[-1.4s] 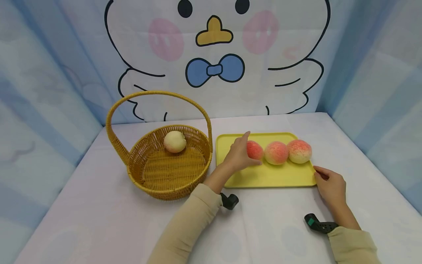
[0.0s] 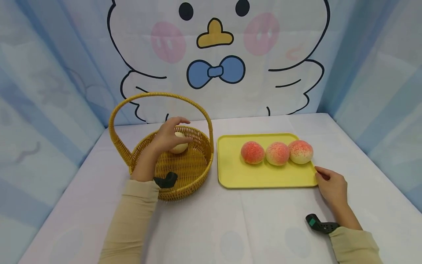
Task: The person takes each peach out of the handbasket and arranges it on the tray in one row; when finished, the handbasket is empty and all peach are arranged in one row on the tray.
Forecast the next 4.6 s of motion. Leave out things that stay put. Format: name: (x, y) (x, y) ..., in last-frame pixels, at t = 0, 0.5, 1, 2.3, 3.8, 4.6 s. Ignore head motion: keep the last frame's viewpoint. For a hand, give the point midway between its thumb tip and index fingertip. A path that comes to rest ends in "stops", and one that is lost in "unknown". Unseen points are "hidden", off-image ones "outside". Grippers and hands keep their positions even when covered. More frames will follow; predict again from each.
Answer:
cream peach with red speckles: (177, 143) (177, 143) (177, 142) (181, 141) (223, 151) (238, 165)
left hand: (193, 131) (185, 131) (181, 136) (187, 139) (225, 150) (241, 164)

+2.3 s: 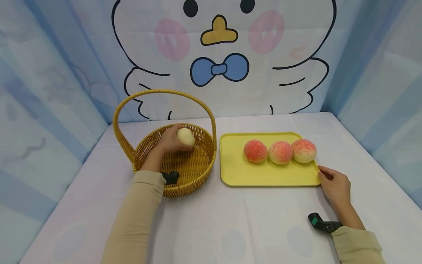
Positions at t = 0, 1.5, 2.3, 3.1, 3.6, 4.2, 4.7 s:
cream peach with red speckles: (184, 139) (226, 149) (241, 163) (239, 170) (248, 169) (243, 165) (235, 159)
left hand: (190, 137) (228, 148) (244, 163) (243, 168) (252, 168) (246, 163) (239, 157)

